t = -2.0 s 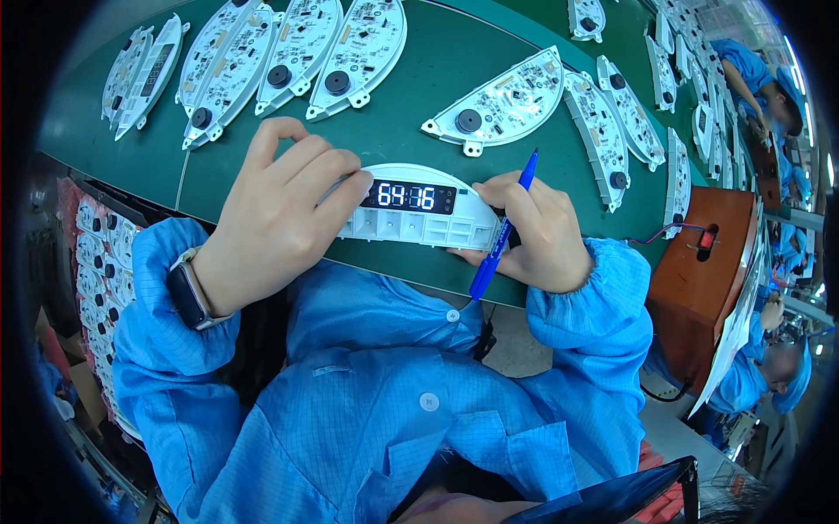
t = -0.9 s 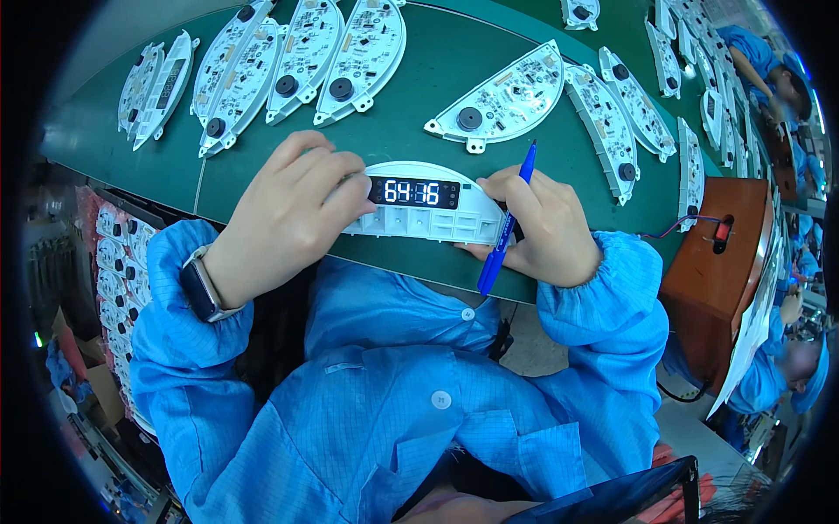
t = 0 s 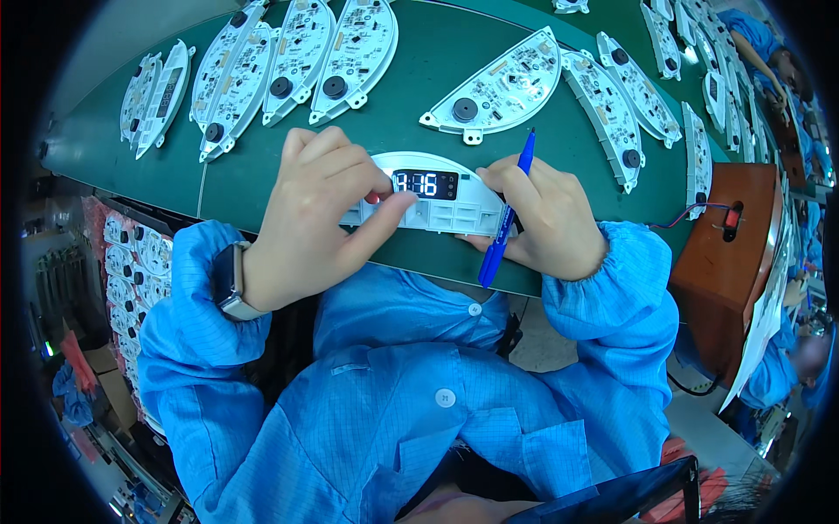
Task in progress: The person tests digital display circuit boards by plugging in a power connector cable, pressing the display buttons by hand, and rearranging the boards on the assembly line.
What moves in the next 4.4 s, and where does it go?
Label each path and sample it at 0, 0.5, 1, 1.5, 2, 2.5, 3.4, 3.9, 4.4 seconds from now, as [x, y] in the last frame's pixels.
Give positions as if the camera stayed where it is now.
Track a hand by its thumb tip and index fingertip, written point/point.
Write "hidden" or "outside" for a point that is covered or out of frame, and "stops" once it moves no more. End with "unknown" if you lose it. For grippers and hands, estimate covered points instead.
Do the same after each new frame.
blue marker pen: [507, 210] [505, 212] [519, 218] [529, 218] stops
left hand: [394, 204]/[376, 199] [382, 215]/[367, 214] [367, 200]/[350, 202] [366, 201]/[346, 209] [368, 201]/[345, 210] [368, 199]/[346, 208] [370, 197]/[348, 208] [371, 202]/[350, 213] [365, 193]/[348, 190]
right hand: [477, 236]/[486, 178] [473, 238]/[483, 180] [480, 244]/[483, 183] stops

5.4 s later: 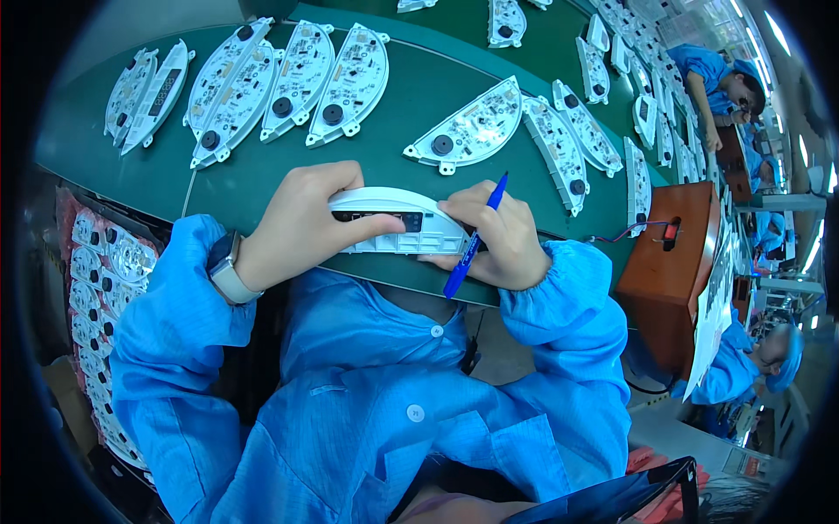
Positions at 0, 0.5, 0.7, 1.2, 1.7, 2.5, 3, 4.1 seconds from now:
white semicircular display circuit board: [391, 221] [397, 238] [389, 246] [388, 249] [390, 249] [391, 251] [391, 234] [397, 232]
blue marker pen: [476, 237] [486, 233] [484, 242] [484, 242] [484, 244] [481, 248] [497, 238] [496, 249]
power connector cable: hidden [459, 225] [455, 231] [448, 233] [448, 234] [444, 235] [461, 214] hidden
left hand: [394, 235]/[350, 208] [361, 245]/[405, 224] [350, 252]/[406, 232] [352, 253]/[404, 233] [361, 250]/[403, 229] [363, 250]/[401, 229] [361, 249]/[401, 208] [352, 232]/[374, 205]
right hand: [430, 263]/[442, 205] [451, 241]/[456, 217] [449, 247]/[449, 228] [449, 245]/[451, 229] [450, 243]/[460, 232] [451, 245]/[455, 233] [452, 246]/[463, 195] [444, 267]/[465, 195]

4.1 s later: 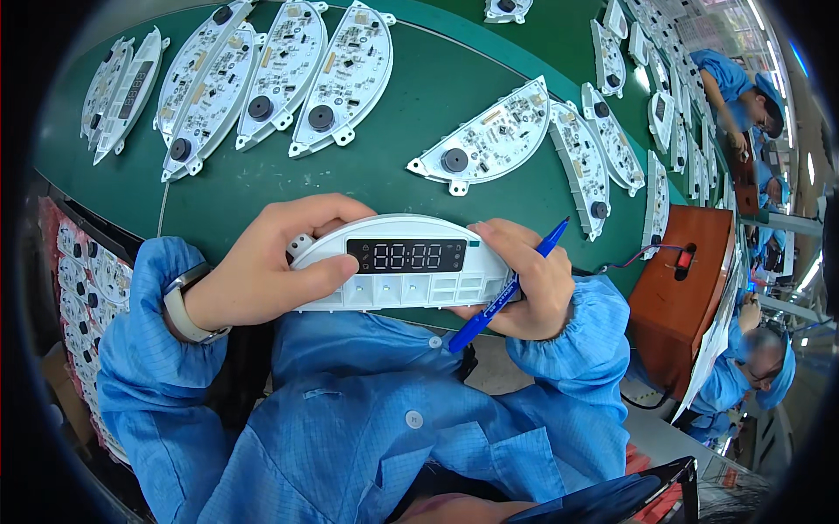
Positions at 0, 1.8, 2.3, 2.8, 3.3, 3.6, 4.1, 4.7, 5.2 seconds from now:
white semicircular display circuit board: [400, 265] [402, 270] [402, 269] [400, 269] [400, 268] [399, 269] [395, 255] [388, 218] [387, 217]
blue marker pen: [510, 287] [516, 293] [514, 294] [514, 293] [513, 293] [513, 292] [506, 278] [517, 249] [509, 252]
left hand: [348, 269]/[374, 232] [351, 281]/[375, 233] [348, 280]/[374, 235] [346, 281]/[374, 235] [346, 279]/[374, 237] [346, 279]/[374, 237] [344, 213]/[373, 224] [337, 171]/[366, 185] [339, 175]/[366, 187]
right hand: [450, 296]/[481, 227] [454, 302]/[482, 234] [453, 300]/[480, 233] [454, 300]/[479, 230] [452, 300]/[479, 232] [452, 301]/[477, 233] [443, 297]/[475, 221] [459, 277]/[486, 190] [458, 265]/[476, 201]

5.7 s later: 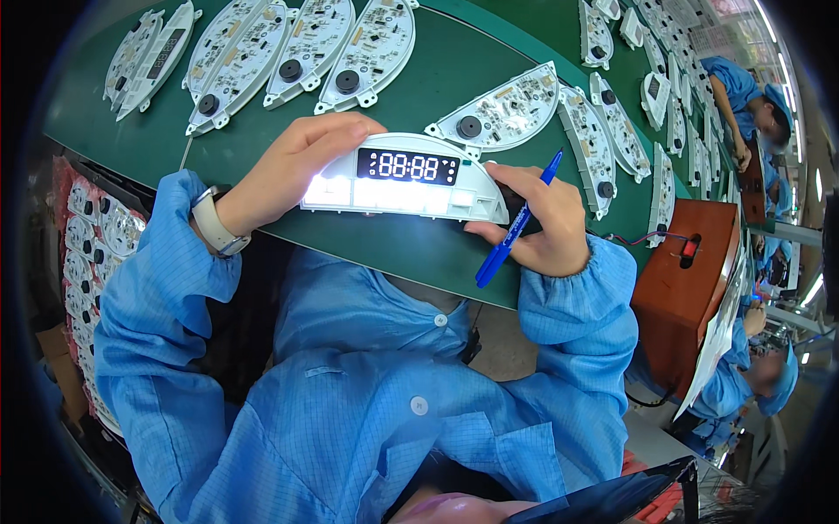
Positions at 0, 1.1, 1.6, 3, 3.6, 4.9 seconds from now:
white semicircular display circuit board: [404, 178] [404, 212] [408, 231] [409, 237] [404, 227] [383, 242]
blue marker pen: [519, 219] [542, 244] [549, 251] [551, 254] [538, 218] [592, 229]
left hand: [359, 131]/[384, 145] [345, 151]/[382, 163] [349, 163]/[386, 176] [355, 181]/[386, 178] [348, 244]/[398, 216] [367, 268]/[400, 189]
right hand: [469, 231]/[491, 166] [478, 252]/[508, 188] [482, 264]/[515, 200] [482, 268]/[516, 205] [480, 244]/[502, 170] [535, 200]/[529, 194]

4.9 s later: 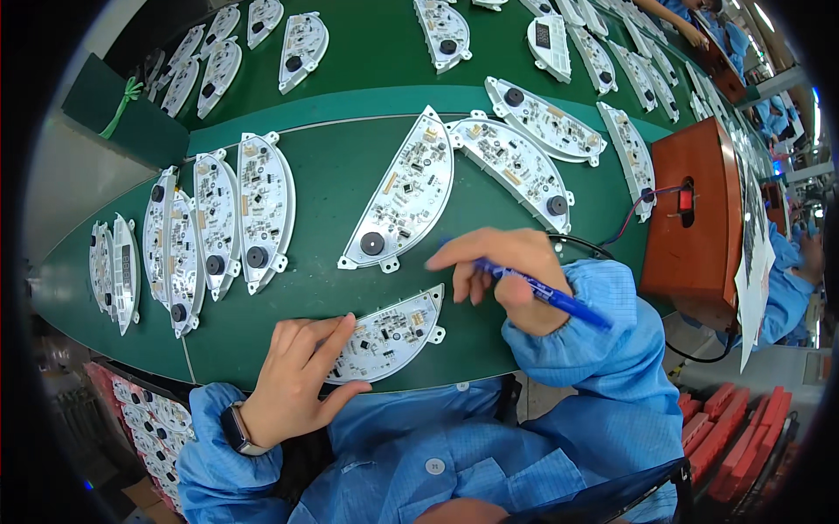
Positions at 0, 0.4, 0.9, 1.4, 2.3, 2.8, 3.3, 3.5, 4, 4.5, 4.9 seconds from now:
white semicircular display circuit board: [380, 341] [377, 345] [379, 346] [379, 346] [341, 30] [358, 1] stops
blue marker pen: [535, 287] [516, 292] [511, 296] [511, 280] [574, 244] [574, 246] [544, 236] [518, 227] [481, 233] [441, 296] [455, 306]
power connector cable: hidden [458, 249] [458, 249] [458, 249] [458, 249] [458, 249] [458, 249] [458, 249] [455, 246] [420, 311] [427, 308]
white semicircular display circuit board: hidden hidden hidden hidden outside outside outside outside [323, 358] [354, 366] [359, 350]
left hand: [360, 388]/[350, 319] [357, 392]/[344, 323] [358, 396]/[344, 325] [360, 396]/[347, 322] [349, 44]/[318, 29] [421, 12]/outside outside outside [395, 264]/[380, 258] [356, 387]/[341, 323] [359, 378]/[344, 310]
right hand: [453, 297]/[456, 281] [417, 302]/[441, 299] [415, 299]/[448, 301] [422, 292]/[454, 301] [496, 212]/[501, 223] [494, 216]/[497, 215] [466, 214]/[472, 209] [454, 203]/[453, 190] [454, 250]/[465, 226] [425, 305]/[417, 300] [436, 314]/[427, 302]

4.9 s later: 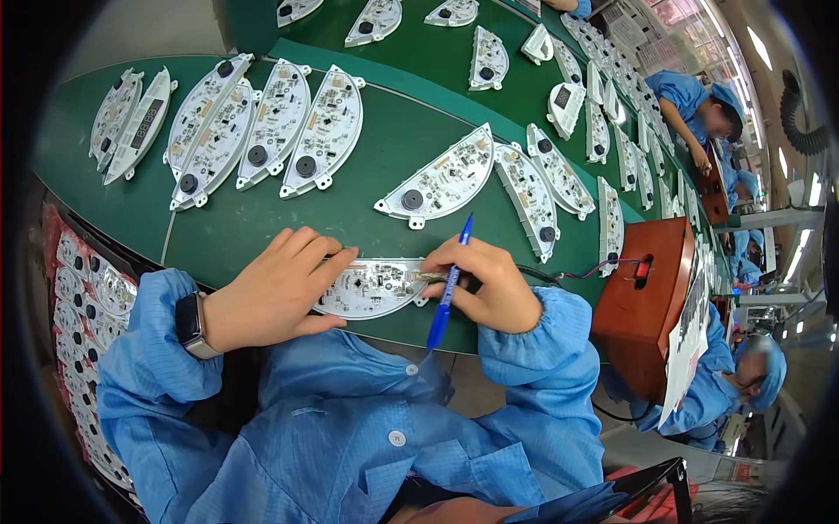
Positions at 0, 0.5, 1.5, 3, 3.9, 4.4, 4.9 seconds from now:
blue marker pen: [451, 283] [454, 286] [468, 300] [470, 301] [470, 303] hidden hidden
white semicircular display circuit board: [367, 287] [368, 284] [367, 275] [368, 281] [366, 280] [363, 267] [363, 267]
left hand: [334, 325]/[352, 253] [327, 325]/[349, 252] [319, 252]/[341, 260] stops
right hand: [431, 286]/[430, 271] [434, 285]/[439, 274] [425, 317]/[436, 251] stops

